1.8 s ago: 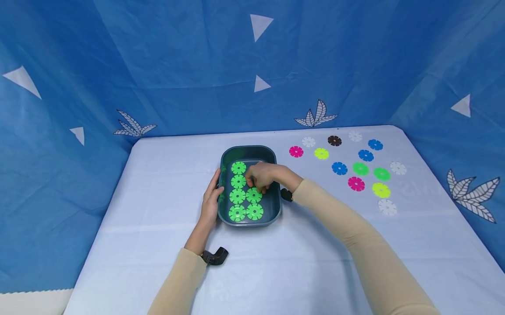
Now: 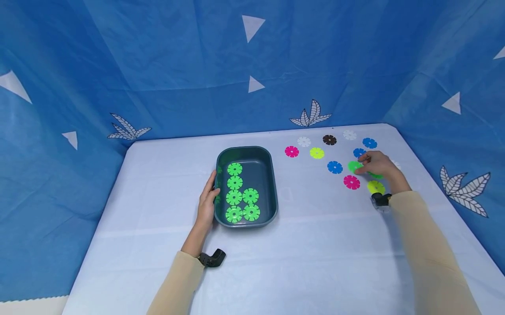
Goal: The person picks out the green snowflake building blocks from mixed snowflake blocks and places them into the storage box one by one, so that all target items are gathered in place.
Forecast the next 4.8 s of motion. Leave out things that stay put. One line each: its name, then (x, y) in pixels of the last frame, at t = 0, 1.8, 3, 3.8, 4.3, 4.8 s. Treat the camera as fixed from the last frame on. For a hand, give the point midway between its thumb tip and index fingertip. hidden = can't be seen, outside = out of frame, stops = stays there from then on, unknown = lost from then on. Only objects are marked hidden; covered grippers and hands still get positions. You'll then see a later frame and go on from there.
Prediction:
green snowflake block: (356, 167) (274, 159) (250, 178) stops
right hand: (360, 167) (277, 154) (250, 174) (250, 176) (253, 168) (327, 165)

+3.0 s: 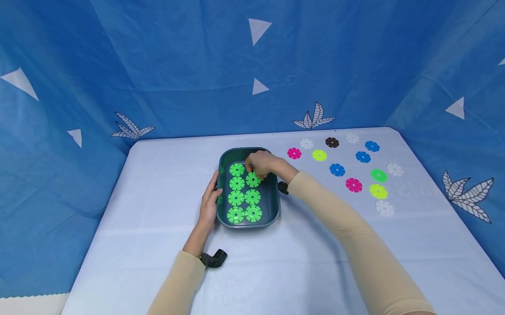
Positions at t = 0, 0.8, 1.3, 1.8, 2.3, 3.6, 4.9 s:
green snowflake block: (379, 176) (379, 176) (379, 176) (379, 176) (379, 176) (367, 168) (251, 163)
right hand: (253, 175) (253, 177) (256, 169) (330, 167) (385, 170) (373, 166) (252, 160)

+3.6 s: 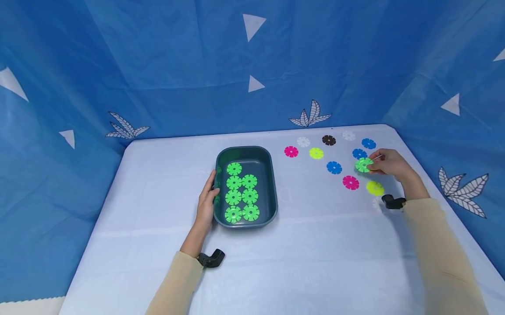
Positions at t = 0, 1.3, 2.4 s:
green snowflake block: (364, 165) (247, 162) (248, 165)
right hand: (370, 163) (248, 159) (249, 160)

